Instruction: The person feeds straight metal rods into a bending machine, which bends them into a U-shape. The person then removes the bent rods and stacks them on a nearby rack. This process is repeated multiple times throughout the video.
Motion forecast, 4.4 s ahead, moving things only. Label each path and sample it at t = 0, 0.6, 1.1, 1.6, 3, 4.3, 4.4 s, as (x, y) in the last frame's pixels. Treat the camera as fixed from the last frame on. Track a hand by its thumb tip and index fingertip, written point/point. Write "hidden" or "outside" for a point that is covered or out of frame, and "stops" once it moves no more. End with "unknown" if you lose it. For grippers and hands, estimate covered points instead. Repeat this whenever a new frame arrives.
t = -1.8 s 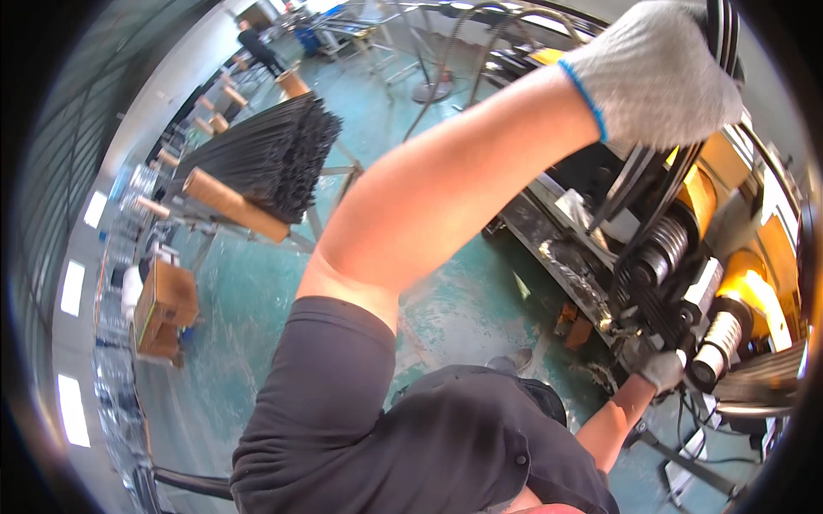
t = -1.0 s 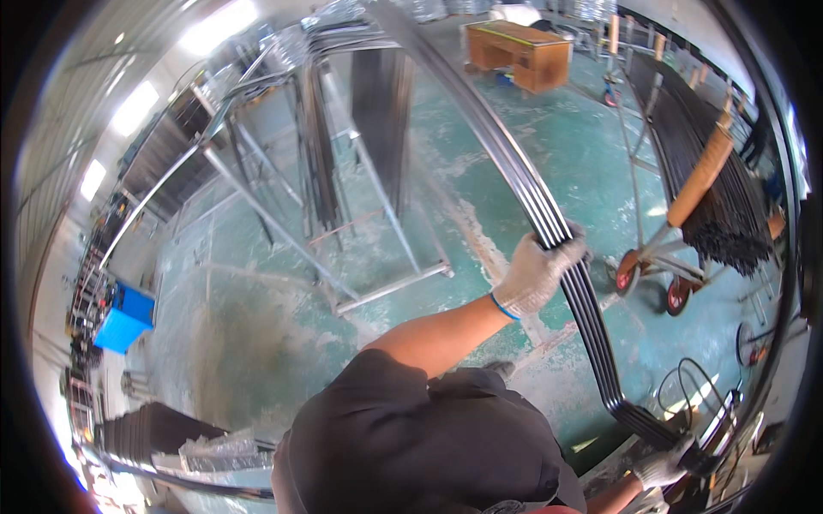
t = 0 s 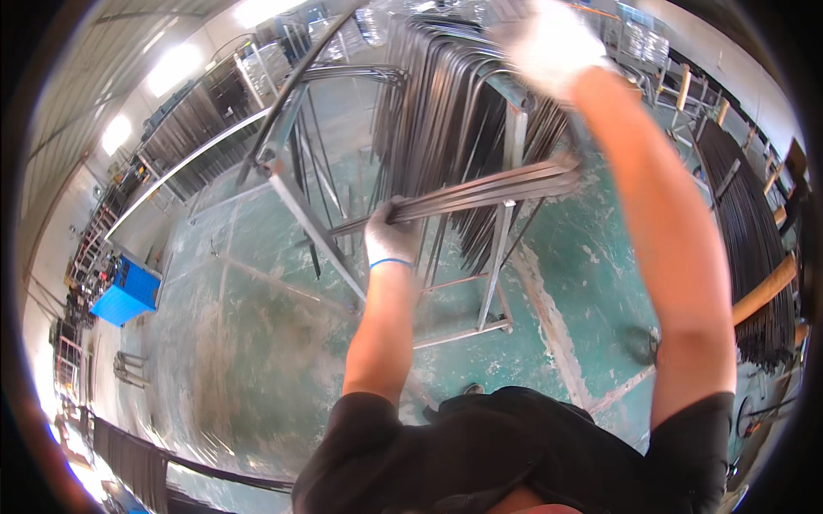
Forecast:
bundle of black metal rods: (556, 170) (444, 220) hidden hidden hidden hidden hidden
bundle of black metal rods: hidden hidden hidden hidden (777, 265) (732, 448) (728, 451)
left hand: (388, 203)/(392, 199) (379, 268)/(391, 260) (594, 291)/(597, 296) (692, 308)/(691, 310) (737, 307)/(733, 310) (784, 370)/(782, 375) unknown
right hand: (513, 36)/(526, 23) (516, 256)/(520, 231) (733, 308)/(737, 307) (770, 304)/(777, 310) (774, 305)/(773, 315) outside outside

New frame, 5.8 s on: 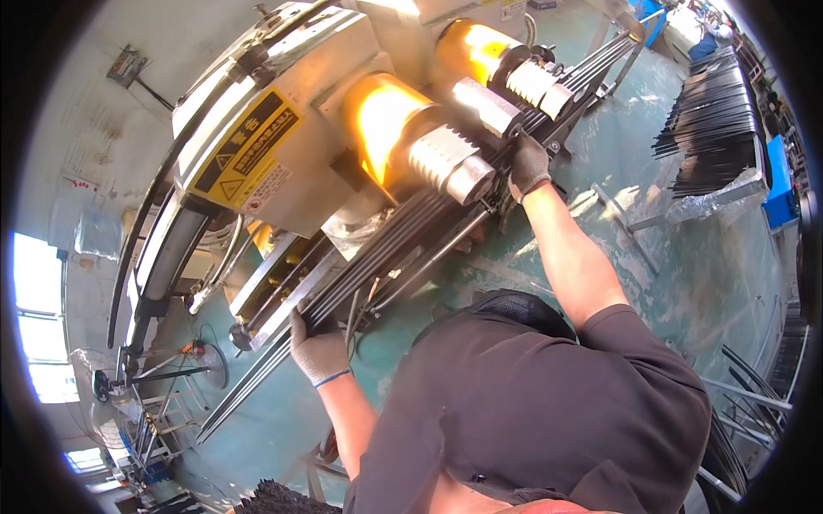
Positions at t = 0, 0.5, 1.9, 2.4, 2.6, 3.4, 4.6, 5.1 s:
bundle of black metal rods: (431, 212) (432, 208) (353, 271) (343, 278) (337, 285) (346, 276) (420, 213) (420, 213)
left hand: (289, 316)/(297, 305) (273, 325)/(280, 314) (235, 400)/(238, 382) (221, 411)/(218, 408) (221, 414)/(219, 410) (221, 415)/(217, 410) (256, 424)/(262, 409) (364, 331)/(365, 323)
right hand: (512, 129)/(502, 131) (505, 134)/(493, 137) (538, 221)/(529, 227) (517, 247)/(515, 255) (512, 250)/(510, 257) (505, 254)/(505, 256) (509, 269)/(516, 276) (515, 210)/(520, 215)

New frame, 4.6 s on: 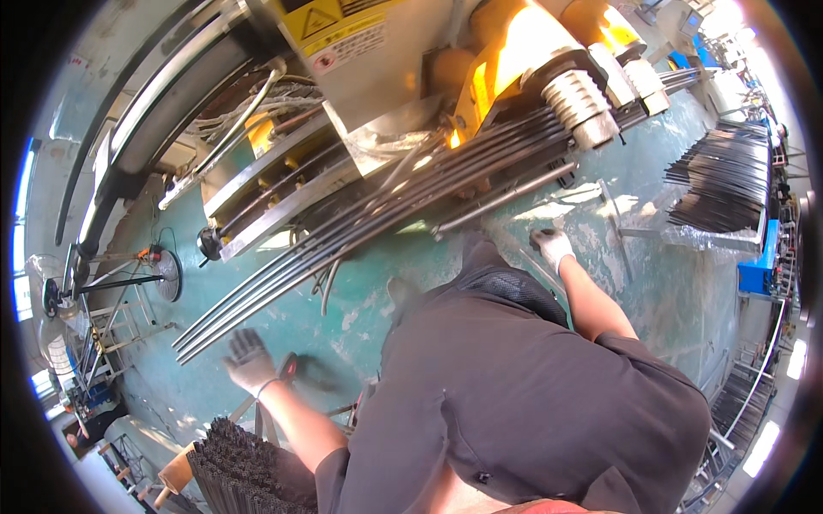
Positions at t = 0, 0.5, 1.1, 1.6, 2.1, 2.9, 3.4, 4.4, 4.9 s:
bundle of black metal rods: (495, 150) (495, 150) (495, 150) (495, 150) (575, 106) (620, 119) (636, 108) (639, 108) (632, 119)
left hand: (222, 354)/(229, 335) (375, 259)/(378, 250) (386, 276)/(386, 267) (337, 247)/(348, 233) (205, 259)/(222, 198) unknown
right hand: (532, 233)/(534, 241) (547, 178)/(547, 185) (566, 225)/(566, 228) (613, 121)/(601, 114) (583, 100)/(572, 95) (574, 83)/(569, 73) (595, 85)/(590, 74) (597, 83)/(593, 76) (585, 91)/(582, 84)

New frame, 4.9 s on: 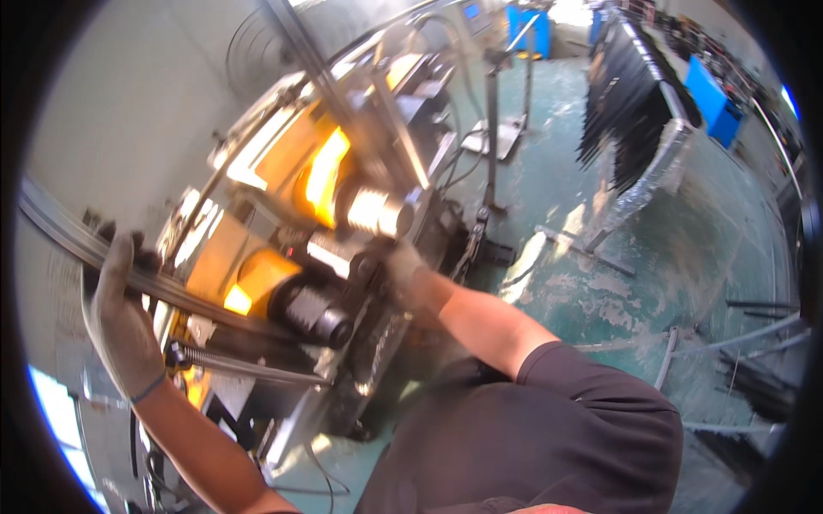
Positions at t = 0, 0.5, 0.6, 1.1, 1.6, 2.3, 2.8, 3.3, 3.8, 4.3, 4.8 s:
bundle of black metal rods: (366, 272) (372, 293) (373, 296) (367, 298) (378, 296) (413, 372) (514, 507) hidden hidden hidden hidden
left hand: (119, 245)/(119, 233) (128, 286)/(136, 276) (126, 284)/(135, 275) (149, 264)/(140, 255) (155, 282)/(146, 271) outside (723, 468)/(725, 473) unknown
right hand: (366, 251)/(363, 245) (367, 263)/(363, 264) (368, 264)/(364, 266) (373, 261)/(367, 269) (371, 268)/(364, 270) (377, 349)/(363, 349) outside unknown

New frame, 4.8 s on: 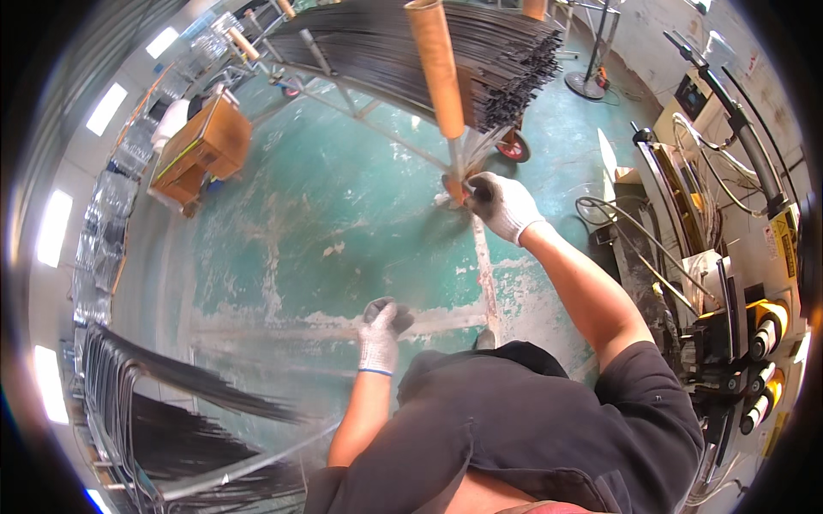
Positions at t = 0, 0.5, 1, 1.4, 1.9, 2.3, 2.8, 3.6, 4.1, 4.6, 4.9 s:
bundle of black metal rods: hidden hidden hidden hidden (432, 17) (478, 85) (520, 121) (693, 261) (725, 313) (730, 323) (727, 330)
left hand: (393, 308)/(394, 303) (466, 167)/(465, 162) (470, 101)/(469, 99) (470, 87)/(469, 86) (482, 88)/(482, 87) (505, 91)/(511, 97) (518, 94)/(525, 100) (697, 171)/(701, 170) (694, 154)/(696, 162) (713, 197)/(715, 207) (719, 212)/(721, 222)
right hand: (470, 203)/(473, 186) (505, 80)/(515, 64) (489, 47)/(508, 40) (488, 47)/(498, 43) (494, 47)/(507, 53) (616, 162)/(623, 158) (628, 248)/(634, 246) (691, 377)/(693, 372) (723, 410)/(720, 406) (724, 404)/(725, 400) (720, 403)/(720, 400)

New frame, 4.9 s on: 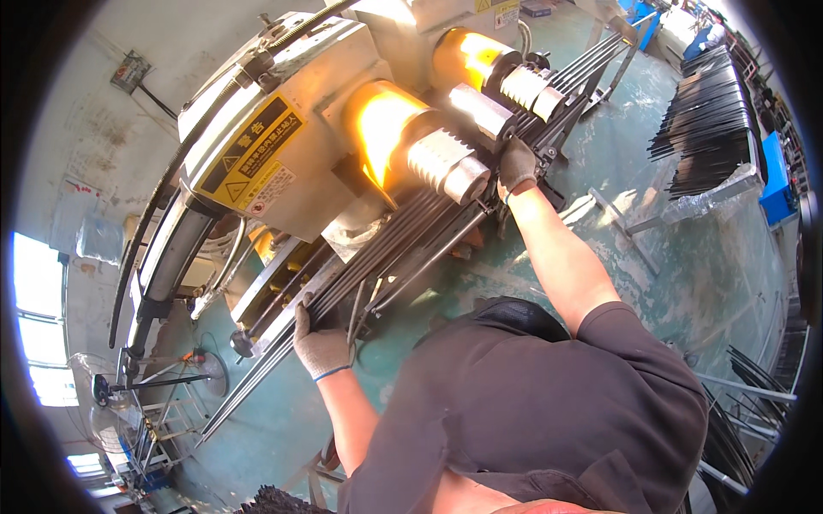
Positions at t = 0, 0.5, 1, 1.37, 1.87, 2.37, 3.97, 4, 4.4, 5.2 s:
bundle of black metal rods: (431, 208) (435, 214) (437, 213) (421, 215) (355, 270) (308, 322) (348, 286) (349, 284) (421, 219) (421, 219)
left hand: (296, 309)/(304, 296) (283, 329)/(289, 317) (282, 338)/(287, 320) (303, 312)/(306, 298) (242, 389)/(240, 375) (218, 427)/(217, 424) (217, 427)/(219, 415) (217, 428)/(219, 415) (286, 409)/(298, 399) (374, 319)/(371, 317)
right hand: (504, 142)/(497, 141) (520, 133)/(501, 141) (533, 166)/(528, 148) (524, 182)/(525, 164) (539, 199)/(532, 206) (525, 254)/(522, 252) (494, 276)/(496, 280) (493, 274)/(496, 279) (503, 259)/(508, 260) (492, 271)/(488, 272)

